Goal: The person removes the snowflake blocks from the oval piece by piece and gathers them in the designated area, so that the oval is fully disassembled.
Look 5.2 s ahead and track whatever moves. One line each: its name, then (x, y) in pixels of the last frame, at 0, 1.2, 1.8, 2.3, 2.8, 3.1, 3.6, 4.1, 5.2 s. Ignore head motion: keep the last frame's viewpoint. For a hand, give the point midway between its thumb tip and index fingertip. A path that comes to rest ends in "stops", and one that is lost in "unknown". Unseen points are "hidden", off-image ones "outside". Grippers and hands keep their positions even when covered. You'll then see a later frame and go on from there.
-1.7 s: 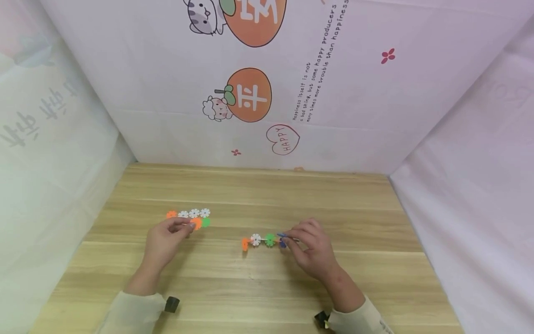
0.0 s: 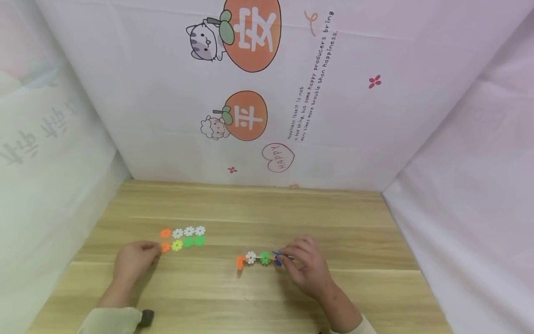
blue snowflake block: (278, 253) (273, 257) (266, 261) (264, 260) (261, 258) (259, 257) (257, 259) (254, 261) (207, 247)
left hand: (164, 248) (250, 254) (272, 262) (270, 262) (267, 261) (265, 260) (263, 262) (260, 262) (209, 247)
right hand: (284, 257) (276, 260) (274, 263) (273, 262) (272, 263) (271, 263) (270, 264) (268, 264) (282, 258)

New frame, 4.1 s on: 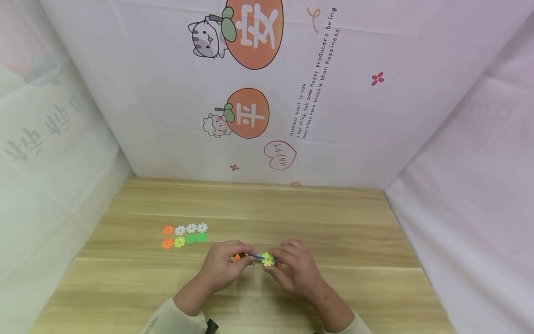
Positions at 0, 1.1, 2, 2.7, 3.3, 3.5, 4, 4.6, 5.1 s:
blue snowflake block: (256, 258) (209, 244) (203, 248) stops
yellow snowflake block: (267, 259) (281, 254) (280, 254) (277, 255) (267, 261) (266, 261) stops
left hand: (262, 260) (211, 245) (204, 247) (219, 245) (261, 262) stops
right hand: (270, 262) (284, 255) (283, 256) (279, 258) (269, 262) (269, 263) (267, 264) (267, 265) (271, 261)

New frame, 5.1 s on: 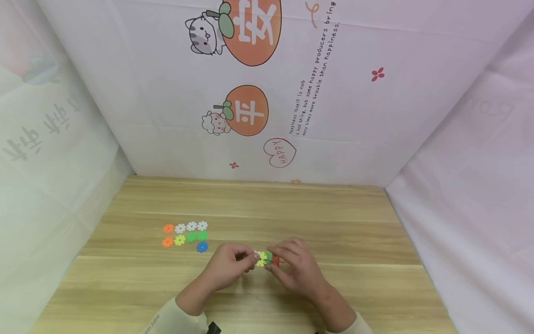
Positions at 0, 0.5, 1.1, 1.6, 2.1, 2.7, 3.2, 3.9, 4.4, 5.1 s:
yellow snowflake block: (261, 259) (260, 258) (260, 259) (241, 244) (233, 241) (219, 241) (206, 241) (194, 246) stops
blue snowflake block: hidden (270, 259) (270, 260) (283, 254) stops
left hand: (263, 261) (262, 259) (262, 260) (243, 246) (234, 243) (220, 242) (207, 242) (194, 245) (191, 248) (190, 247)
right hand: (270, 259) (274, 261) (275, 262) (289, 257) stops

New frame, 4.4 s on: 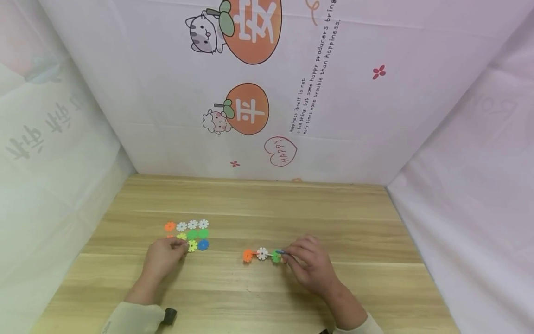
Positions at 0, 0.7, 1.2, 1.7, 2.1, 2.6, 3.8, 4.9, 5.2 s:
blue snowflake block: (282, 251) (282, 252) (282, 252) (281, 250) (277, 250) (275, 250) (264, 256) (262, 254) (261, 253)
left hand: (192, 246) (191, 245) (199, 241) (211, 241) (234, 246) (254, 253) (267, 259) (264, 257) (263, 256)
right hand: (287, 255) (286, 256) (286, 255) (285, 254) (283, 253) (281, 251) (274, 260) (268, 260) (268, 259)

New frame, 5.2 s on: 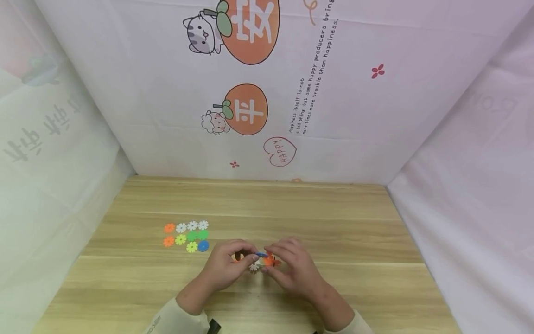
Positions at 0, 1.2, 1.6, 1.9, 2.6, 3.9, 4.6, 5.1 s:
blue snowflake block: (260, 254) (259, 257) (258, 257) (238, 242) (222, 236) (188, 242) (181, 250) (181, 249)
multicolored snowflake block assembly: (262, 263) (263, 266) (263, 266) (272, 268) (274, 265) stops
left hand: (263, 257) (261, 259) (259, 258) (242, 246) (223, 241) (188, 244) (181, 250) (180, 249)
right hand: (268, 260) (268, 262) (268, 261) (278, 257) stops

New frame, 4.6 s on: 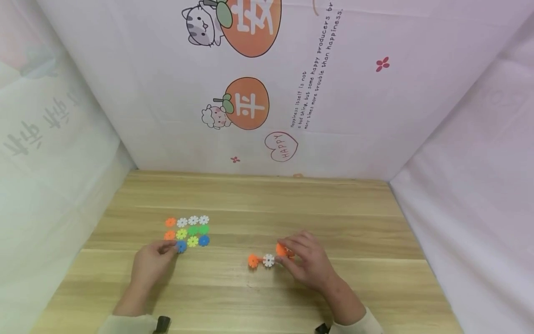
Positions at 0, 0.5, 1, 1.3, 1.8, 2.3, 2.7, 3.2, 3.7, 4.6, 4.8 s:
left hand: (182, 246) (181, 245) (180, 244) (182, 242) (195, 239) (221, 243) (237, 244) (257, 248) (271, 251) stops
right hand: (281, 251) (282, 251) (281, 252) (281, 252) (280, 252) (280, 252) (278, 252) (277, 253) (275, 255) stops

